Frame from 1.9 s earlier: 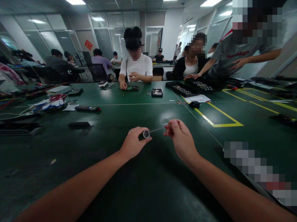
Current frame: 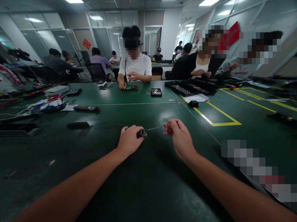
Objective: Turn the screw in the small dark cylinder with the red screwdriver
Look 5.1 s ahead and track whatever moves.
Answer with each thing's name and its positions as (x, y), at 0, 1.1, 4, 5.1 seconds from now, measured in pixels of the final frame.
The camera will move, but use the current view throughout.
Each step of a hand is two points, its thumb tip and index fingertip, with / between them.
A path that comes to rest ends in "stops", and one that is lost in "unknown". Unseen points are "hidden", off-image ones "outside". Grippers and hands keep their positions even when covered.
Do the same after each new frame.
left hand: (144, 135)/(145, 132) (154, 138)/(155, 134) unknown
right hand: (170, 120)/(168, 123) (176, 116)/(173, 119) (169, 118)/(166, 122) (170, 118)/(167, 122)

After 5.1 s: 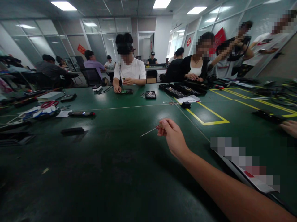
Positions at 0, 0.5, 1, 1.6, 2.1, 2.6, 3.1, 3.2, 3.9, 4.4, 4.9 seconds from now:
small red screwdriver: (155, 128) (155, 128) (156, 127) (160, 123) (155, 130) (153, 135) (153, 134) (152, 131) (153, 134) (157, 129) (153, 131)
small dark cylinder with silver rim: hidden hidden (46, 131) (138, 133) (142, 138) (140, 137) stops
right hand: (161, 120)/(159, 124) (161, 120)/(159, 124) (162, 119)/(160, 123) (166, 118)/(164, 119) (157, 127)/(157, 127) (159, 128)/(154, 131) (157, 130)/(153, 128) (157, 131)/(154, 125) (156, 130)/(153, 128) (162, 121)/(161, 127) (157, 126)/(156, 127)

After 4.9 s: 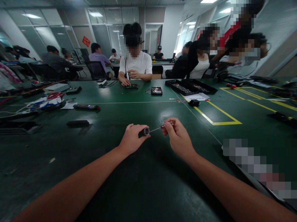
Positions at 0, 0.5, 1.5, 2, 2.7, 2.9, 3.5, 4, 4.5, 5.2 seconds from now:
right hand: (166, 122)/(164, 124) (166, 123)/(164, 124) (169, 119)/(169, 123) (167, 120)/(165, 122) (170, 119)/(166, 124) (172, 116)/(170, 123) (164, 125)/(162, 126) (164, 123)/(162, 126) (166, 123)/(164, 126) (168, 122)/(166, 125)

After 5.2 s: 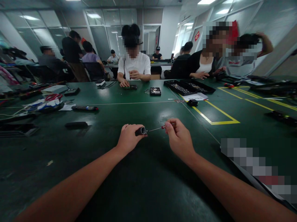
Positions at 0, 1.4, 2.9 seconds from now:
small red screwdriver: (161, 128) (168, 121) (161, 127)
small dark cylinder with silver rim: (141, 131) (154, 134) (75, 126)
left hand: (146, 135)/(145, 129) (151, 137)/(155, 133) (74, 120)/(78, 119)
right hand: (166, 122)/(164, 126) (176, 117)/(173, 120) (166, 123)/(164, 125)

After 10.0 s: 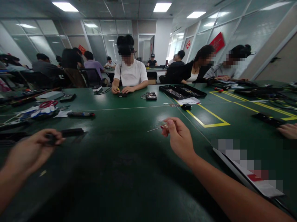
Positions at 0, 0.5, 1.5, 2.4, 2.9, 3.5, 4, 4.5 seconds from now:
small red screwdriver: (161, 128) (169, 133) (161, 134) (157, 135) (157, 137) (157, 137) (157, 137) (157, 134)
small dark cylinder with silver rim: hidden (151, 147) (145, 140) (143, 140) (144, 140) (145, 142) (145, 143) (144, 140)
right hand: (167, 121)/(163, 123) (173, 119)/(173, 128) (165, 129)/(163, 131) (162, 131)/(159, 129) (159, 133)/(156, 130) (162, 131)/(158, 124) (162, 134)/(157, 129) (160, 130)/(158, 131)

